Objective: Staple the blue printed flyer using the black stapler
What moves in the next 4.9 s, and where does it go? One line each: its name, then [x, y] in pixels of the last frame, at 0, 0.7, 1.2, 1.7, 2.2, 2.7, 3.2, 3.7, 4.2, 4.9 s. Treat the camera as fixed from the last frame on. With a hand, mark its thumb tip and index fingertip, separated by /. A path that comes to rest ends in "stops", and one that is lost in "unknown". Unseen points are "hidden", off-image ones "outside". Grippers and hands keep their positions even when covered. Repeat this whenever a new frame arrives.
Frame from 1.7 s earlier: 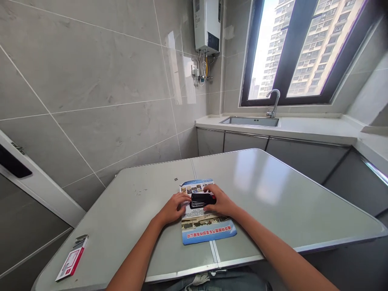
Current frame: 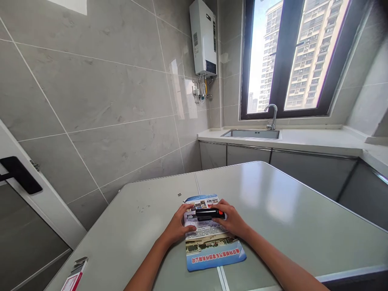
small strip of staples: hidden hidden hidden hidden [183, 207] [200, 201] [215, 197] [228, 192] stops
left hand: [198, 227]/[195, 207] [187, 213]/[191, 208] [187, 212]/[191, 209] [178, 203]/[180, 199] [182, 208]/[183, 205] [198, 223]/[196, 212] [203, 228]/[200, 221] [170, 199]/[171, 200] [177, 198]/[181, 194] [186, 203]/[186, 200]
right hand: [214, 218]/[210, 209] [215, 218]/[207, 217] [216, 214]/[211, 216] [217, 214]/[215, 206] [215, 223]/[216, 217] [212, 218]/[209, 212] [210, 228]/[202, 228] [230, 191]/[229, 193] stops

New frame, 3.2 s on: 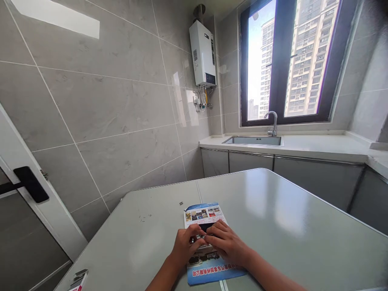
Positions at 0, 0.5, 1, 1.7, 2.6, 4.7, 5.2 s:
small strip of staples: [181, 203] [181, 203] [182, 203] [187, 209] hidden hidden hidden
small strip of staples: [217, 206] [230, 202] [229, 201] [229, 203] stops
left hand: [205, 240]/[202, 232] [171, 208]/[172, 209] [179, 208]/[183, 203] [187, 213]/[188, 209] unknown
right hand: [212, 240]/[203, 240] [233, 200]/[231, 203] [232, 200]/[229, 201] [232, 201]/[230, 202] [185, 228]/[178, 222] [191, 228]/[199, 234] [211, 234]/[206, 223]

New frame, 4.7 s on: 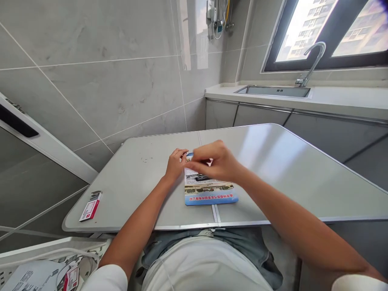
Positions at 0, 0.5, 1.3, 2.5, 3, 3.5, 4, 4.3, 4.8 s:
black stapler: [203, 169] [208, 172] [211, 163] [215, 169] [229, 148] [233, 157] [231, 157] stops
left hand: [186, 154]/[189, 151] [190, 157]/[193, 156] [199, 167]/[201, 164] [204, 172]/[201, 166] [202, 174]/[205, 165] [202, 178]/[205, 168] stops
right hand: [191, 165]/[198, 172] [207, 174]/[204, 166] [212, 166]/[209, 159] [214, 173]/[211, 164] [226, 151]/[227, 144] [231, 160]/[229, 155] [229, 157]/[221, 152] [227, 159]/[219, 154] [228, 159]/[219, 155]

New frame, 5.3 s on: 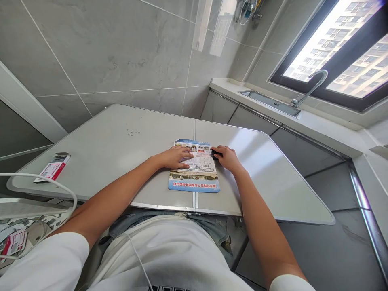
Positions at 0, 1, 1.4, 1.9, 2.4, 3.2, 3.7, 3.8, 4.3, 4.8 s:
blue printed flyer: [193, 165] [193, 165] [193, 165] [223, 180] [228, 181] [228, 181] [224, 179] [223, 179] [222, 176] [224, 175]
black stapler: [217, 154] [225, 146] [194, 157] [221, 178] [223, 175] stops
left hand: [189, 167]/[193, 158] [188, 166]/[192, 157] [184, 144]/[182, 147] [182, 144]/[180, 148] [181, 152]/[181, 153] [180, 151]/[181, 152] [180, 152]/[181, 153] [181, 152]/[183, 154] [199, 165]/[205, 159] [198, 165]/[204, 156]
right hand: [217, 154]/[209, 149] [230, 153]/[228, 148] [199, 164]/[198, 159] [224, 182]/[222, 174] [241, 155]/[239, 156] [240, 152]/[238, 153] [216, 153]/[211, 147] [214, 152]/[209, 146] [213, 149]/[207, 142] [203, 143]/[199, 137]

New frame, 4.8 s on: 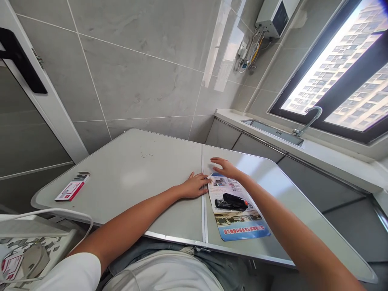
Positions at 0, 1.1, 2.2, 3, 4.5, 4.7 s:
blue printed flyer: [235, 205] [231, 205] [218, 194] [195, 197] [176, 195] [177, 194]
left hand: [208, 192]/[213, 183] [205, 182]/[210, 177] [202, 174]/[202, 169] [181, 168]/[187, 166] [175, 166]/[178, 167] [174, 166]/[178, 169]
right hand: [212, 168]/[207, 163] [252, 198]/[250, 200] [234, 230]/[229, 229] [189, 229]/[185, 235] [178, 238]/[165, 221] [181, 232]/[167, 223]

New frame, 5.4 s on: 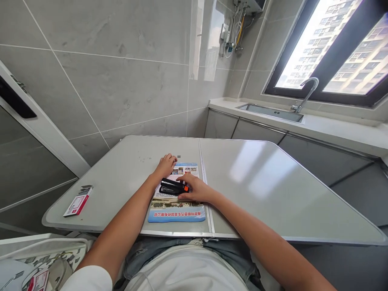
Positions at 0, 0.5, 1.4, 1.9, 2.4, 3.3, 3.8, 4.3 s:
blue printed flyer: [179, 192] [179, 192] [178, 188] [197, 199] [204, 202] [209, 198] stops
black stapler: [174, 188] [175, 188] [196, 196] [196, 196] [196, 196] [201, 193] [201, 188] [204, 187]
left hand: [175, 163]/[177, 163] [176, 163]/[178, 163] [174, 161]/[176, 163] [190, 170]/[194, 167] [197, 178]/[201, 174] [198, 179]/[204, 179] [191, 179]/[197, 182] [191, 185]/[193, 184]
right hand: [178, 200]/[177, 184] [182, 202]/[182, 192] [200, 207]/[196, 206] [220, 218]/[217, 219] [227, 219]/[222, 219] [207, 202]/[205, 195] [206, 195]/[206, 189] [213, 180]/[213, 186]

